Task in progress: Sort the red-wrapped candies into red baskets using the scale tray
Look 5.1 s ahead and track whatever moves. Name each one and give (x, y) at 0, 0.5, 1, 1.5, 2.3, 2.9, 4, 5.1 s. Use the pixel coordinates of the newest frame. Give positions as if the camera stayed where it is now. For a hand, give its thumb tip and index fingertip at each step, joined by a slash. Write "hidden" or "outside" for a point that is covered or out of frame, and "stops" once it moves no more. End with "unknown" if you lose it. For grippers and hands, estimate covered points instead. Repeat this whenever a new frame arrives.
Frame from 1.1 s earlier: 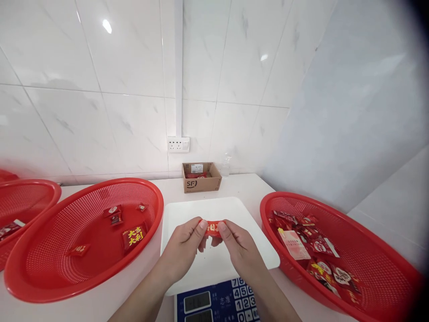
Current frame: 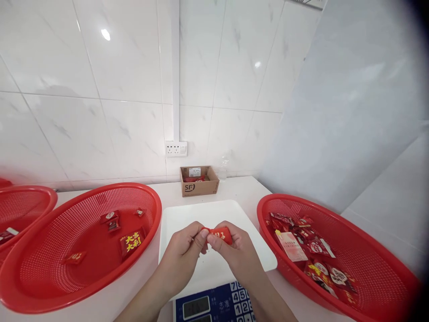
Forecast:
small orange-red candy with gold lettering: (219, 235) (210, 229) (210, 233) (210, 225) (205, 232) (210, 232) (206, 227) (204, 226)
left hand: (208, 228)/(207, 249) (203, 224)/(204, 243) (206, 226)/(203, 247) (189, 214)/(188, 210) (185, 230)/(198, 223) (205, 233)/(211, 233) (211, 238)/(205, 229) (199, 230)/(206, 220)
right hand: (207, 231)/(214, 244) (217, 224)/(213, 237) (215, 226)/(214, 242) (220, 214)/(216, 223) (249, 231)/(243, 220) (289, 265)/(281, 252) stops

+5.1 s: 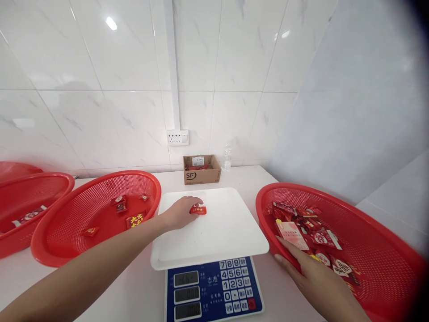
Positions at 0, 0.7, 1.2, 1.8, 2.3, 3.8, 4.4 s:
small orange-red candy with gold lettering: (198, 210) (199, 211) (215, 231) (221, 266) (222, 247) (237, 251) (230, 231)
left hand: (194, 213)/(202, 205) (195, 215)/(205, 208) (212, 234)/(225, 229) (223, 269)/(207, 284) (218, 242)/(210, 271) (230, 242)/(212, 267) (217, 219)/(210, 250)
right hand: (281, 252)/(277, 240) (281, 252)/(278, 240) (270, 252)/(267, 235) (222, 264)/(229, 284) (226, 241)/(223, 263) (222, 253)/(223, 279) (216, 221)/(216, 250)

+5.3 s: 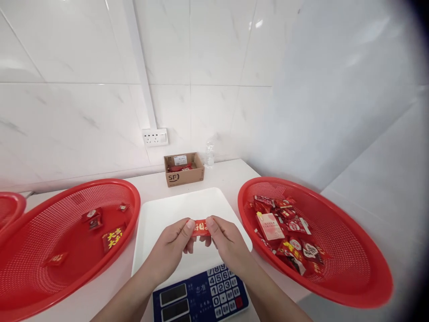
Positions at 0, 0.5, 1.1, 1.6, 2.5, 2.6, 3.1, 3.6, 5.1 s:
small orange-red candy with gold lettering: (200, 227) (190, 224) (186, 227) (185, 226) (191, 239) (190, 241) (191, 237) (194, 237) (194, 219)
red plastic basket with a few candies: (66, 245) (66, 245) (66, 245) (66, 245) (58, 251) (59, 253) (48, 283) outside (99, 216)
left hand: (194, 219)/(196, 244) (183, 217)/(182, 230) (178, 218)/(175, 231) (177, 222)/(178, 239) (81, 293)/(89, 278) (67, 307)/(78, 292) (1, 309)/(0, 284) (31, 254)/(27, 232) (155, 235)/(159, 218)
right hand: (208, 215)/(203, 238) (195, 215)/(201, 233) (192, 217)/(197, 234) (192, 222)/(196, 234) (194, 234)/(198, 242) (194, 235)/(196, 241) (195, 230)/(198, 239) (199, 230)/(201, 239) (228, 229)/(222, 217)

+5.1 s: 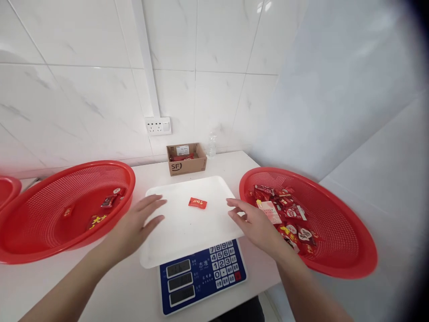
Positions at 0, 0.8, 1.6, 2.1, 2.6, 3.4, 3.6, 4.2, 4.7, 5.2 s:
small orange-red candy with gold lettering: (198, 203) (190, 208) (156, 231) (163, 227) (160, 232) (162, 234) (162, 234) (167, 235) (153, 241) (155, 241)
pale pink packet: (269, 212) (269, 212) (294, 233) (297, 227) (301, 221) stops
wide red candy packet with gold characters: hidden hidden hidden hidden hidden (266, 201) (268, 199) (241, 182) (191, 215) (191, 215)
dark maroon candy packet: hidden hidden hidden hidden hidden hidden hidden (256, 186) (217, 211) (216, 217)
left hand: (162, 216)/(165, 202) (188, 204)/(193, 196) (154, 221)/(155, 210) (156, 218)/(157, 207) (155, 228)/(154, 212) (158, 229)/(157, 215) (159, 227)/(158, 216) (168, 226)/(167, 218) (154, 229)/(155, 225) (158, 228)/(159, 225)
right hand: (231, 212)/(225, 201) (279, 212)/(276, 206) (292, 228)/(287, 229) (274, 202)/(268, 192) (260, 203)/(259, 200) (265, 200)/(264, 197) (269, 199)/(267, 196) (248, 187)/(243, 175) (212, 208)/(202, 195) (215, 228)/(202, 213)

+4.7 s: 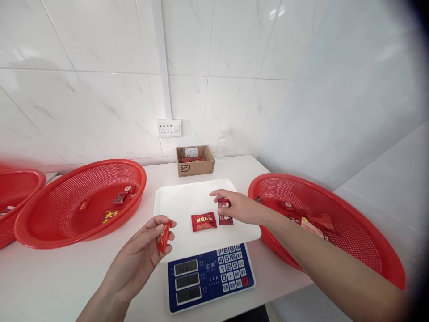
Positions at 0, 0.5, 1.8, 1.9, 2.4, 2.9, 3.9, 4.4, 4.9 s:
dark maroon candy packet: (225, 213) (224, 219) (217, 210) stops
red candy packet with white logo and edges: hidden hidden hidden hidden hidden hidden hidden (290, 209) (239, 213)
right hand: (220, 210)/(210, 196) (223, 230)/(210, 214) (283, 238)/(272, 226) (295, 256)/(273, 230) (288, 227)/(275, 215) (286, 204)/(281, 205) (278, 231)/(271, 218) (283, 197)/(299, 207) (232, 202)/(242, 208)

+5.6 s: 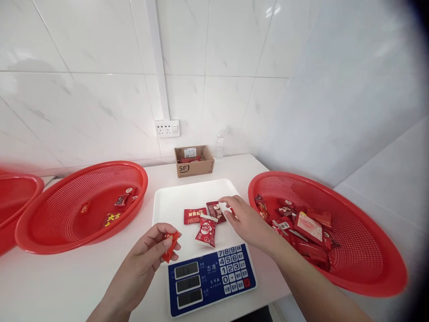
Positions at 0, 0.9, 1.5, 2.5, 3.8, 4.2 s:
small orange-red candy with gold lettering: (170, 246) (177, 250) (175, 253) (179, 253) (197, 260) (201, 274)
tiny orange-red candy: hidden (246, 213) (216, 221) (211, 216) (215, 216) (215, 216)
left hand: (173, 236)/(175, 234) (178, 246)/(181, 239) (179, 245)/(181, 243) (181, 244)/(184, 241) (200, 261)/(196, 240) (217, 283)/(204, 266)
right hand: (226, 209)/(218, 202) (241, 212)/(231, 201) (219, 220)/(211, 205) (217, 218)/(209, 217) (224, 280)/(224, 282) (205, 268)/(219, 289)

